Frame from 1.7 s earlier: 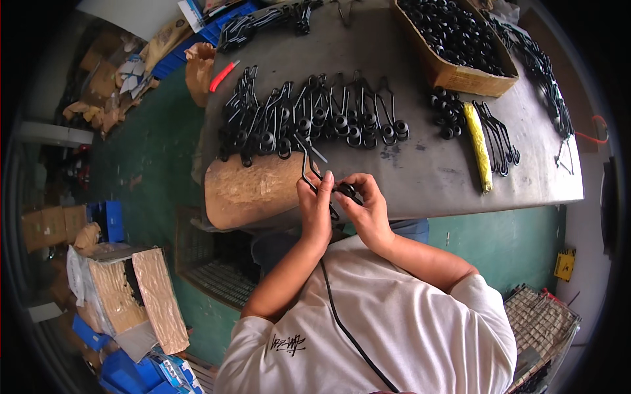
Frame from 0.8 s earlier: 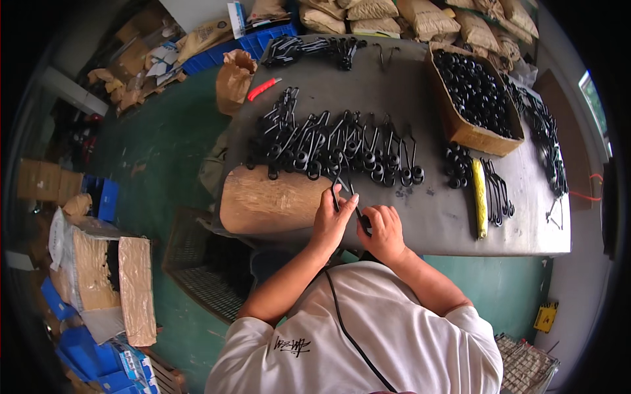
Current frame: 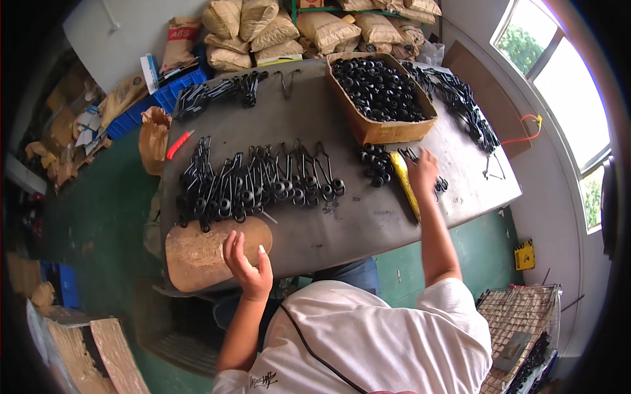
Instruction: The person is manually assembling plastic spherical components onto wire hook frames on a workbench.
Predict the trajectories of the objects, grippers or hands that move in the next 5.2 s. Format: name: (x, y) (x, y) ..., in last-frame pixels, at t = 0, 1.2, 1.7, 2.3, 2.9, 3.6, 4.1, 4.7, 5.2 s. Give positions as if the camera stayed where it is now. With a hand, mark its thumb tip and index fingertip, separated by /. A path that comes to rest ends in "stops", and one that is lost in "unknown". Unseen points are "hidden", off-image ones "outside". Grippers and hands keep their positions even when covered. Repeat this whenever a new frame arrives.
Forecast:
black wire hook frame: hidden (354, 213) (354, 213) (360, 219) (340, 230) (331, 231) (316, 234) (316, 241) (272, 217)
black plastic ball: hidden (376, 179) (327, 233) (311, 237) (320, 245) (311, 249) hidden hidden hidden
black plastic ball: hidden hidden hidden hidden hidden hidden (381, 178) (375, 203) (310, 241)
left hand: (258, 248)/(241, 234) (336, 253)/(334, 228) (326, 239)/(327, 225) (301, 235)/(305, 231) (315, 242)/(315, 238) (319, 243)/(313, 245) (307, 245)/(299, 240) (320, 256)/(303, 236) (293, 228)/(270, 224)
right hand: (408, 159)/(420, 146) (375, 185)/(380, 173) (331, 244)/(334, 227) (366, 230)/(366, 218) (346, 234)/(344, 224) (334, 248)/(338, 236) (379, 181)/(385, 170) (375, 205)/(376, 193) (305, 246)/(305, 231)

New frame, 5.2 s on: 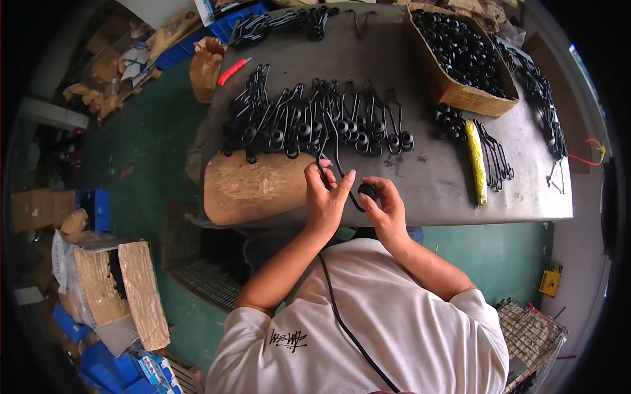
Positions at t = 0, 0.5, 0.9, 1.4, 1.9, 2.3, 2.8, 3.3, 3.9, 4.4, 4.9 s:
black wire hook frame: (331, 158) (330, 168) (329, 167) (330, 166) (330, 166) (334, 166) (364, 158) hidden hidden hidden hidden
black wire hook frame: hidden hidden hidden hidden hidden hidden hidden hidden (493, 156) (508, 142) (422, 172)
black plastic ball: (368, 193) (355, 199) (355, 198) (359, 197) (359, 199) (361, 201) (384, 188) hidden hidden hidden hidden
left hand: (352, 175)/(328, 165) (347, 177)/(331, 170) (344, 178)/(330, 173) (346, 178)/(329, 172) (347, 178)/(330, 172) (351, 181)/(331, 177) (368, 178)/(351, 156) (349, 183)/(333, 157) (367, 193)/(361, 166) (370, 199)/(365, 172) (392, 218)/(402, 193)
right hand: (360, 197)/(365, 181) (351, 204)/(356, 190) (350, 205)/(359, 189) (354, 204)/(363, 190) (351, 203)/(362, 191) (354, 209)/(362, 188) (374, 189)/(384, 178) (428, 131)/(436, 121) (489, 160)/(499, 147) (501, 152)/(513, 144) (435, 149)/(440, 136)

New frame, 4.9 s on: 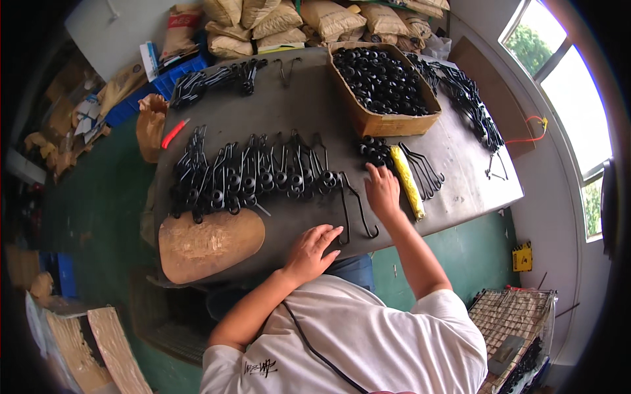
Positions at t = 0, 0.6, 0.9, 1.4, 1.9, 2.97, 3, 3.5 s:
black wire hook frame: (354, 205) (354, 205) (351, 205) (348, 219) (345, 224) (338, 224) (336, 223) (324, 226)
black plastic ball: hidden (324, 226) (311, 227) (311, 234) (323, 240) (312, 244) (309, 243) hidden
left hand: (335, 252)/(339, 228) (325, 232)/(324, 214) (304, 223)/(309, 218) (302, 226)/(305, 227) (318, 231)/(320, 233) (324, 240)/(316, 240) (324, 239)/(314, 239) (316, 241)/(308, 227)
right hand: (366, 180)/(369, 167) (331, 228)/(325, 221) (350, 219)/(359, 199) (353, 229)/(354, 215) (351, 235)/(351, 221) (340, 240)/(344, 231) (341, 237)/(344, 229) (360, 153)/(353, 146)

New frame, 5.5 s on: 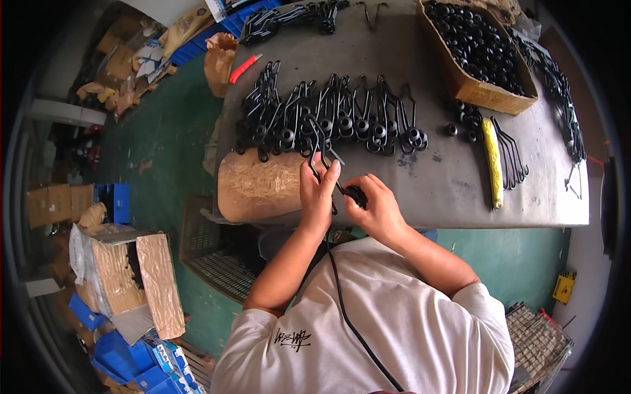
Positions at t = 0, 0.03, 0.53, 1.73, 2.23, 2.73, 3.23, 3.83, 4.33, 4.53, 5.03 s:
black wire hook frame: (324, 164) (325, 162) (342, 162) hidden hidden hidden hidden hidden hidden hidden hidden
black wire hook frame: hidden hidden hidden (496, 162) (444, 172) (444, 172) (440, 171) (419, 184) (415, 190) (421, 192) (401, 191)
black plastic ball: (451, 130) (451, 130) (451, 130) (451, 130) (451, 131) (395, 190) (362, 180) (388, 203) (397, 219) (396, 212) (362, 215)
left hand: (335, 163)/(322, 154) (336, 162)/(323, 154) (355, 169)/(337, 157) (371, 188)/(363, 162) (393, 207)/(392, 180) (392, 195)/(395, 179) (356, 174)/(365, 170) (380, 196)/(385, 189) (392, 213)/(402, 210) (393, 211)/(404, 200) (378, 211)/(369, 206)
right hand: (351, 198)/(351, 186) (351, 198)/(351, 186) (358, 201)/(363, 189) (487, 166)/(504, 153) (447, 138)/(454, 124) (392, 199)/(401, 180) (446, 190)/(452, 174) (423, 200)/(428, 179) (417, 209)/(424, 187) (416, 213)/(429, 193) (409, 199)/(414, 185)

